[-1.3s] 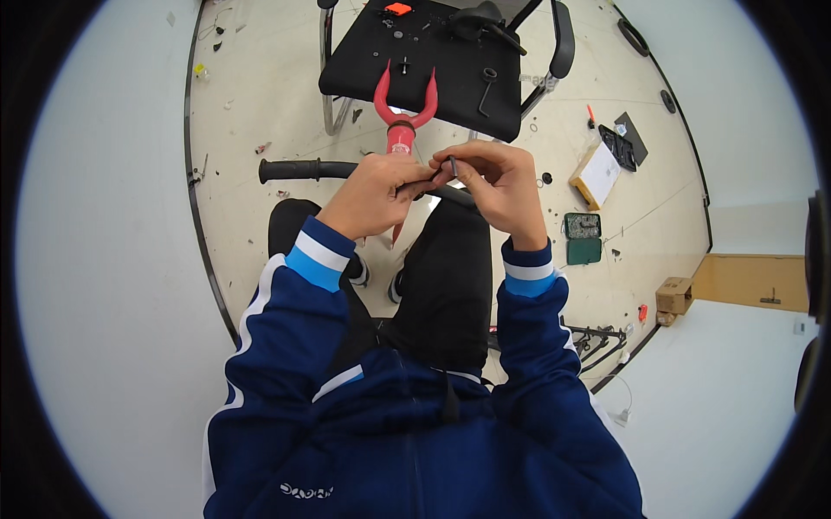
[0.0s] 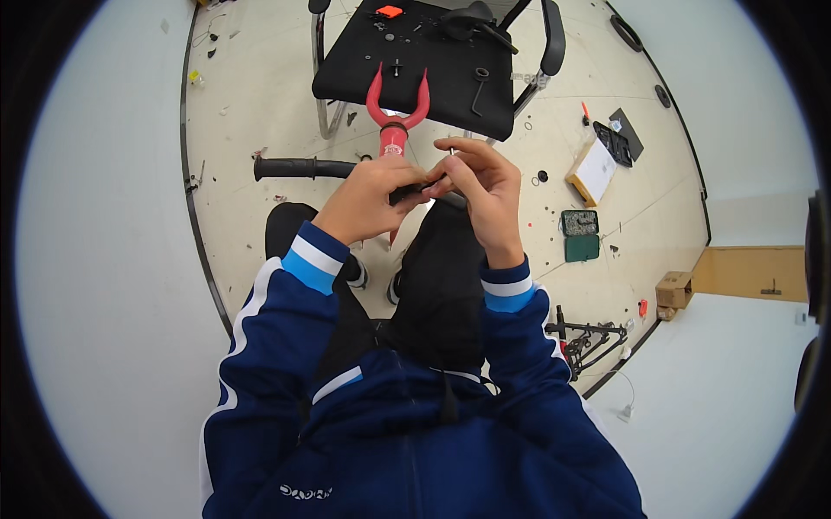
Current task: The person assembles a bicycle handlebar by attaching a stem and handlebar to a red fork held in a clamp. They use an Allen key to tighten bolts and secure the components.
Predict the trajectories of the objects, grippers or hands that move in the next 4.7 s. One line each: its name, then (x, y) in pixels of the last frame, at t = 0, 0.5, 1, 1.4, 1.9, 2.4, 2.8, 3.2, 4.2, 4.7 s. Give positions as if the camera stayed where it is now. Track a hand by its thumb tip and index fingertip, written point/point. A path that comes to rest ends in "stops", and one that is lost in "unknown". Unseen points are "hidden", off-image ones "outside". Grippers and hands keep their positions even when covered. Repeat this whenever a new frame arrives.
L-shaped Allen key: (448, 158) (437, 166) (433, 163) (428, 178) (419, 166) (411, 147) (397, 144) (405, 170) (414, 173) (425, 169)
left hand: (424, 200)/(431, 177) (404, 201)/(405, 157) (398, 199)/(395, 154) (396, 198)/(394, 156) (394, 199)/(393, 158) (397, 195)/(396, 157) (401, 200)/(398, 163) (399, 206)/(397, 164) (404, 212)/(398, 168) (410, 214)/(392, 166)
right hand: (448, 162)/(441, 142) (446, 151)/(462, 162) (450, 165)/(431, 158) (433, 179)/(413, 174) (409, 174)/(408, 162) (411, 151)/(408, 139) (409, 138)/(401, 138) (420, 191)/(407, 184) (434, 182)/(412, 184) (432, 169)/(423, 150)

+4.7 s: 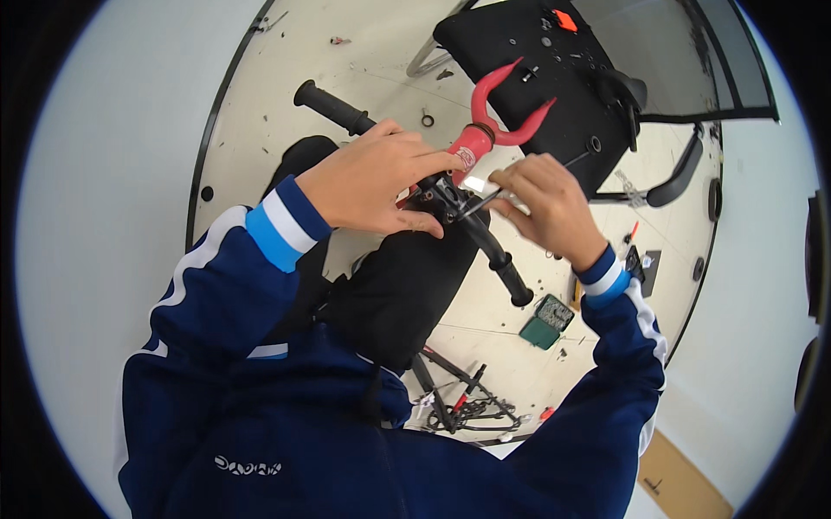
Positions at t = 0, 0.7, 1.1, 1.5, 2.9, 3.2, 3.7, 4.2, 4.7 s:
L-shaped Allen key: (484, 201) (430, 250) (472, 221) (507, 196) hidden (474, 146) (476, 255) (470, 213) (463, 168)
left hand: (435, 233)/(456, 172) (444, 208)/(457, 168) (451, 213)/(464, 170) (452, 220)/(454, 163) (431, 204)/(427, 157) (419, 186)/(400, 149) (423, 190)/(400, 155) (425, 197)/(410, 169) (409, 194)/(391, 157)
right hand: (491, 206)/(498, 183) (379, 288)/(420, 262) (389, 176)/(393, 163) (541, 178)/(545, 188) (399, 131)/(396, 115) (475, 117)/(483, 112) (473, 302)/(483, 306) (419, 183)/(427, 174) (500, 177)/(474, 138)

